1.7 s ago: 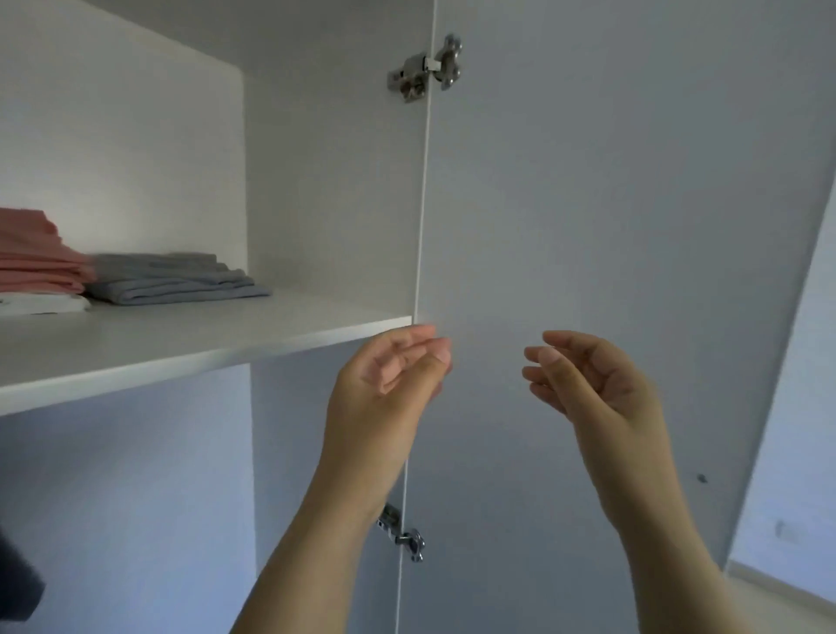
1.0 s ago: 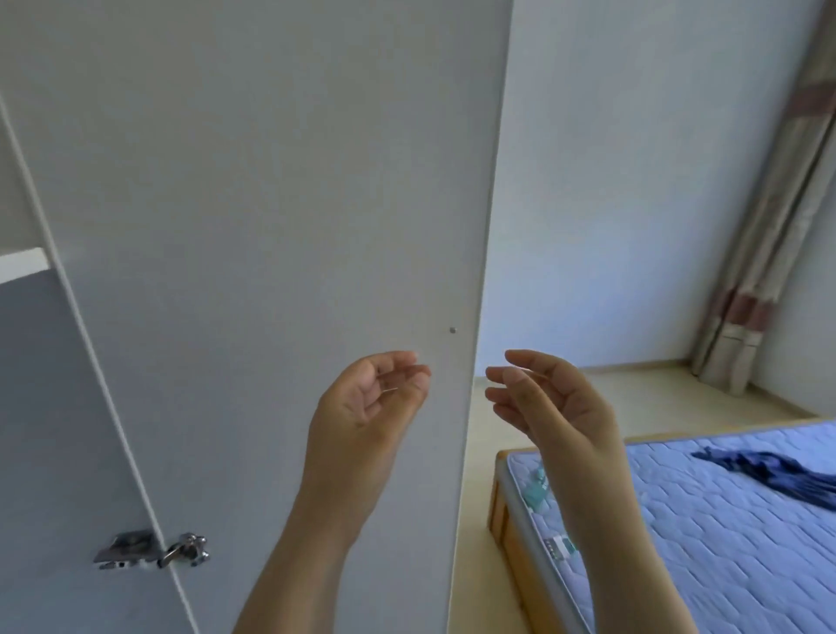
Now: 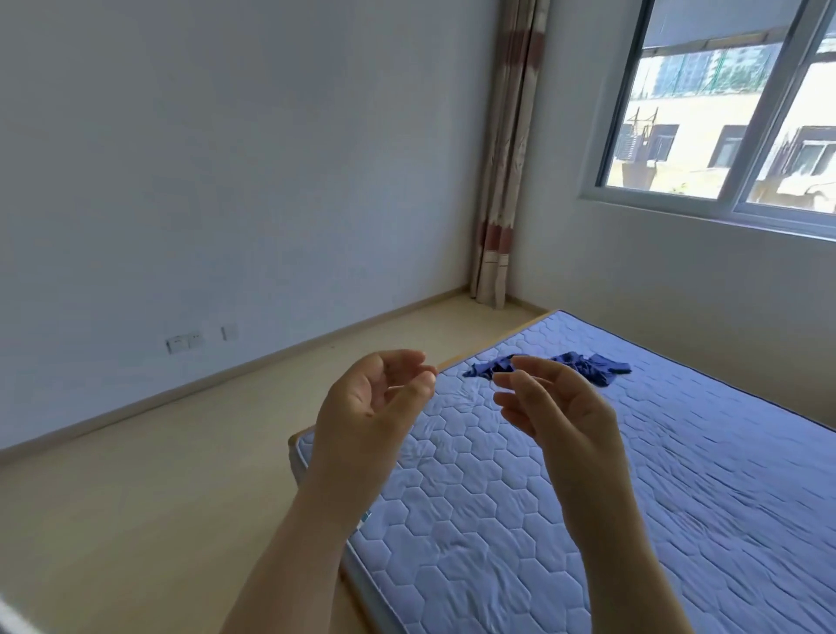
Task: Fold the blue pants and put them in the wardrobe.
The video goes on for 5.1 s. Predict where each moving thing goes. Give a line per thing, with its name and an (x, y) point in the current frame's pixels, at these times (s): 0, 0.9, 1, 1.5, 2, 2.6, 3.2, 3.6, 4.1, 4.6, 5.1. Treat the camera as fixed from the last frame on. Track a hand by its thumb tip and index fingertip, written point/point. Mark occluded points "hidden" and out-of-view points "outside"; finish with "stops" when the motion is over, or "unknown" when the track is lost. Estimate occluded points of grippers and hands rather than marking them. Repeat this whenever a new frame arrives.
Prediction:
left hand: (431, 377)/(423, 363) (319, 258)/(320, 252) (314, 246)/(317, 241) (268, 232)/(270, 229) (220, 210)/(222, 208) (273, 196)/(275, 193) (304, 187)/(307, 186) (356, 187)/(361, 187) (417, 189)/(419, 186) (467, 189)/(469, 187) (516, 198)/(519, 196)
right hand: (517, 375)/(511, 364) (360, 256)/(359, 253) (351, 245)/(351, 243) (296, 235)/(297, 232) (245, 213)/(246, 210) (295, 198)/(296, 196) (312, 189)/(320, 192) (369, 194)/(373, 194) (418, 188)/(428, 193) (472, 195)/(474, 195) (523, 205)/(524, 204)

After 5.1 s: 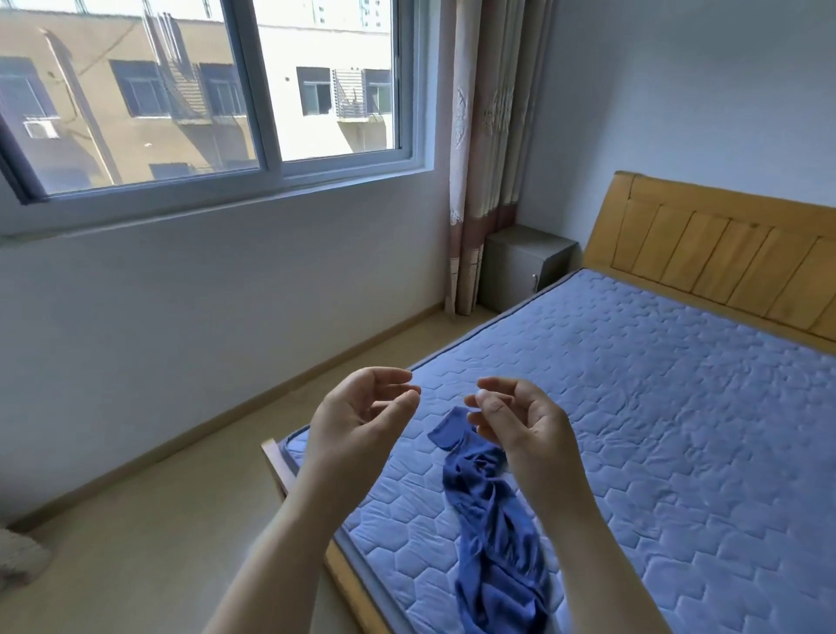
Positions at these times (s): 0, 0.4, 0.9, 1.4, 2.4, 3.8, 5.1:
blue pants: (494, 536) (494, 536) (494, 536) (494, 536) (494, 536) (490, 517) (483, 274)
left hand: (412, 395)/(414, 380) (408, 345)/(412, 336) (413, 343)/(417, 338) (445, 392)/(448, 391) (434, 467)/(437, 466) (451, 478)/(455, 481) (482, 270)/(489, 268)
right hand: (482, 394)/(477, 388) (465, 361)/(463, 358) (470, 385)/(469, 382) (511, 443)/(510, 439) (475, 537)/(489, 549) (504, 540)/(502, 544) (522, 236)/(525, 241)

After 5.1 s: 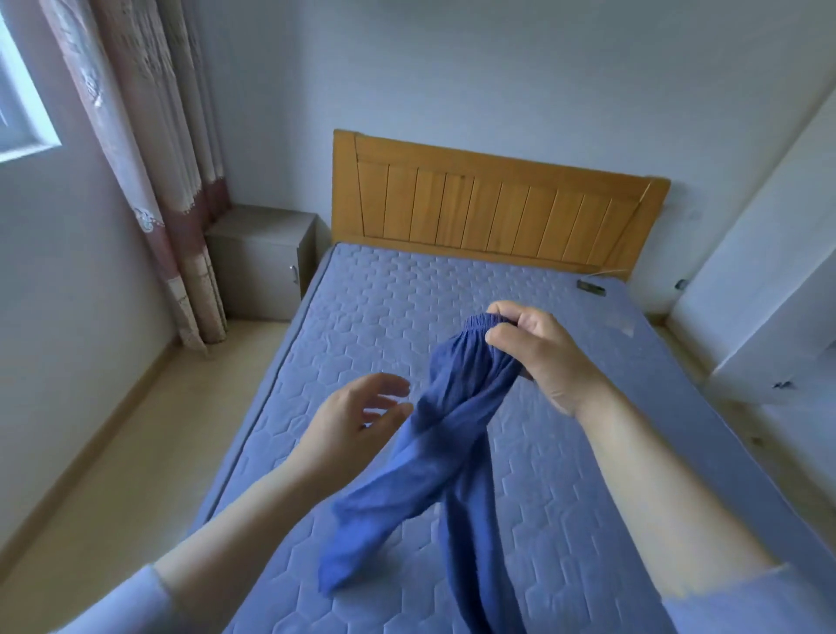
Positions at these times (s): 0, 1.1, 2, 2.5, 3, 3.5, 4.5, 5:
blue pants: (451, 438) (449, 385) (475, 359) (396, 362) (386, 348) (429, 359) (437, 375) (416, 362)
left hand: (406, 404)/(411, 390) (337, 268)/(350, 269) (459, 275)/(452, 279) (426, 186)/(416, 220) (408, 154)/(389, 180) (405, 140)/(401, 161) (316, 139)/(318, 153) (325, 157)/(324, 166)
right hand: (488, 338)/(502, 348) (633, 156)/(626, 158) (524, 169)/(516, 165) (487, 189)/(468, 174) (455, 208)/(431, 203) (443, 216)/(430, 218) (543, 267)/(570, 275) (572, 234)/(585, 233)

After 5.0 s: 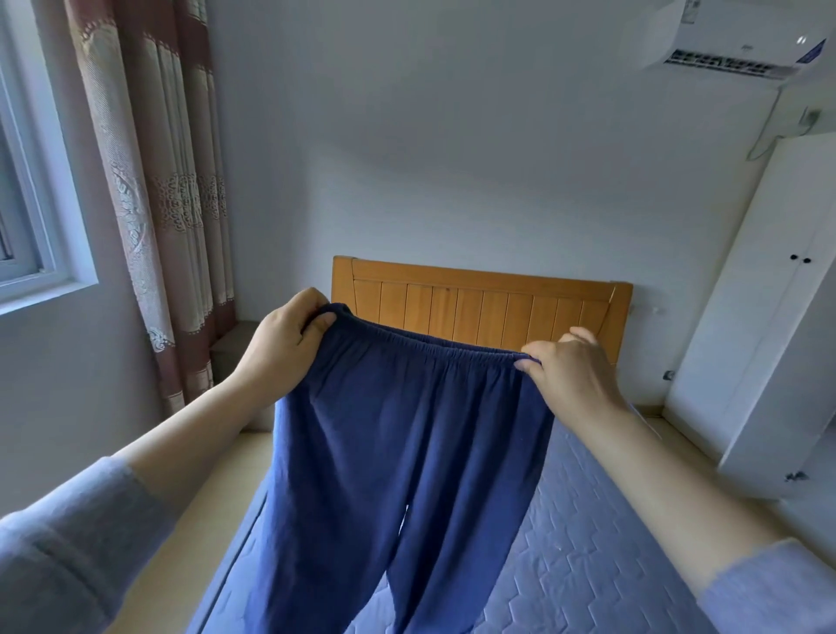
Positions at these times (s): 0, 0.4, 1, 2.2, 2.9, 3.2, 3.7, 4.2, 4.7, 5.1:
blue pants: (398, 471) (409, 489) (447, 483) (406, 503) (398, 494) (367, 494) (377, 499) (375, 493) (373, 507) (345, 514)
left hand: (325, 313)/(324, 320) (351, 363)/(347, 361) (355, 331)/(368, 350) (403, 373)/(412, 371) (368, 358)/(379, 369) (393, 343)/(353, 385) (401, 350)/(392, 355) (366, 374)/(359, 366) (390, 399)/(396, 388) (399, 380)/(389, 376)
right hand: (515, 356)/(527, 355) (512, 376)/(528, 382) (523, 346)/(520, 369) (434, 403)/(435, 389) (439, 375)/(444, 346) (436, 371)/(436, 324) (441, 380)/(442, 338) (437, 396)/(432, 379) (393, 381)/(390, 361) (459, 442)/(449, 442)

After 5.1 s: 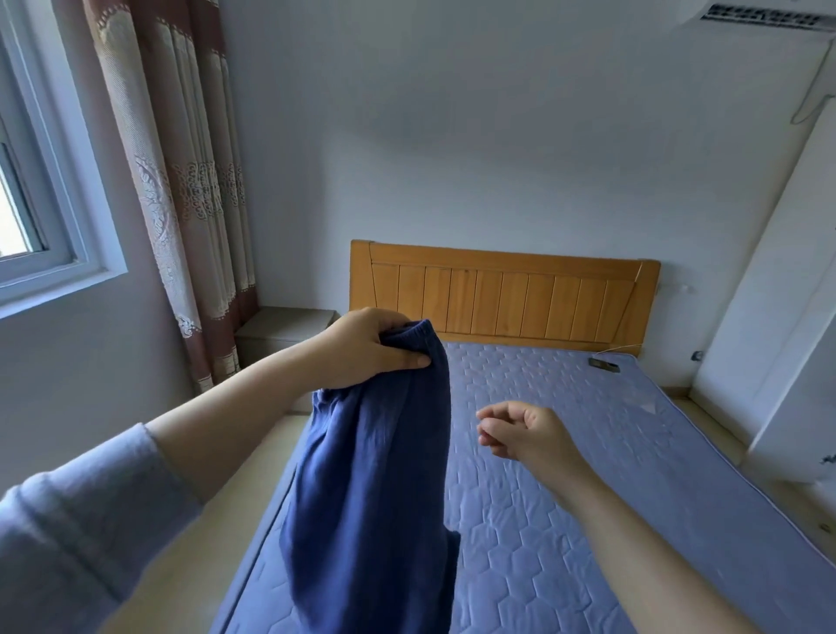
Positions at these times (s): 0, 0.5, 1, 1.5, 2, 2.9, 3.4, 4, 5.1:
blue pants: (376, 490) (360, 478) (378, 492) (569, 542) outside outside outside outside outside
left hand: (426, 359)/(416, 355) (404, 336)/(398, 330) (383, 337)/(377, 332) (503, 432)/(490, 438) (461, 565)/(454, 570) outside outside outside outside
right hand: (487, 421)/(476, 421) (436, 482)/(439, 497) (477, 495)/(475, 492) (715, 539)/(718, 536) (652, 592)/(647, 584) outside outside outside outside

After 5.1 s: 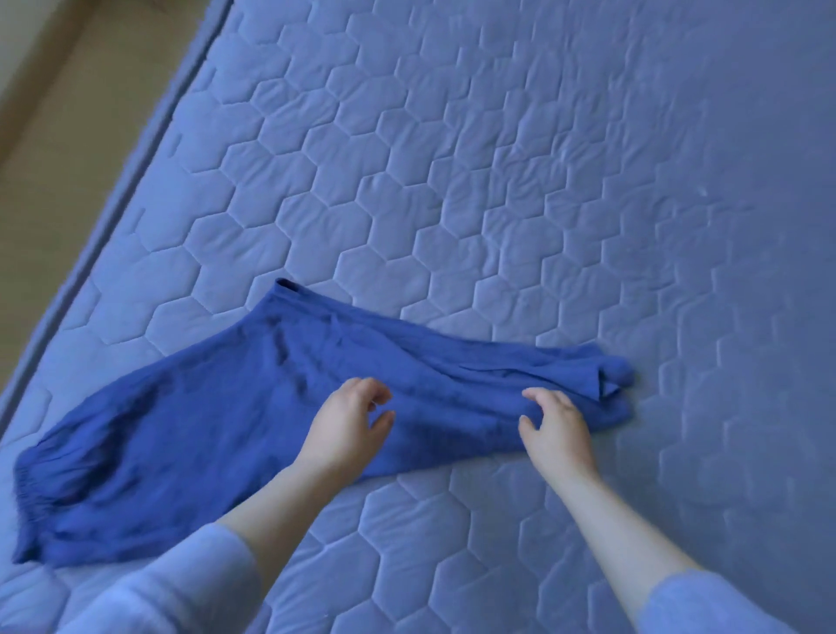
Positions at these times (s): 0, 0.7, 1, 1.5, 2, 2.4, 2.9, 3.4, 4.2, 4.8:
blue pants: (294, 399) (333, 389) (329, 383) (329, 385) (366, 401) (397, 410) (400, 411) (401, 382) (478, 384) (471, 391)
left hand: (386, 408)/(387, 396) (422, 387)/(422, 386) (416, 407)/(412, 401) (401, 400)/(383, 404) (436, 342)/(432, 326) (443, 333)/(441, 331) (452, 330)/(449, 330) (441, 278)/(436, 278) (581, 266)/(584, 263) (577, 278)/(575, 262)
right hand: (526, 420)/(526, 395) (538, 466)/(552, 462) (537, 410)/(540, 384) (534, 477)/(543, 487) (579, 370)/(595, 364) (610, 432)/(612, 412) (582, 361)/(594, 376) (574, 286)/(584, 290) (638, 367)/(646, 375) (625, 372)/(635, 375)

